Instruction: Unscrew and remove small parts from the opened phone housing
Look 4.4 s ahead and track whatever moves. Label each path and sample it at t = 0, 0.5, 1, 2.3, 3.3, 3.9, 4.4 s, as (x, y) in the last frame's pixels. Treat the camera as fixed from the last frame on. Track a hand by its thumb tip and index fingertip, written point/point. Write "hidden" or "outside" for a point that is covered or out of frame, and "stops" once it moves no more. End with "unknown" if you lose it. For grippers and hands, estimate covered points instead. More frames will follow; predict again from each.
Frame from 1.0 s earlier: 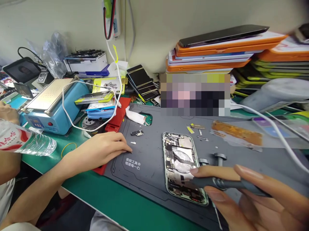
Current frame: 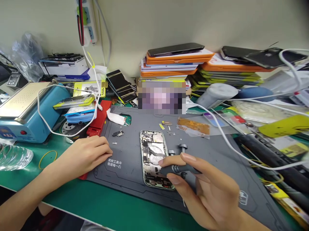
gray precision screwdriver: (180, 169) (180, 169) (179, 170) (177, 167) (160, 158) (156, 158) (152, 159)
left hand: (111, 153)/(109, 155) (110, 153)/(111, 154) (105, 149)/(111, 151) (110, 154)/(108, 155) (144, 186)/(130, 185) (143, 186)/(133, 186) (144, 183)/(134, 184)
right hand: (172, 173)/(181, 154) (173, 172)/(176, 154) (172, 173)/(173, 156) (169, 172)/(172, 152) (159, 164)/(163, 145) (156, 163)/(155, 146) (158, 166)/(150, 147)

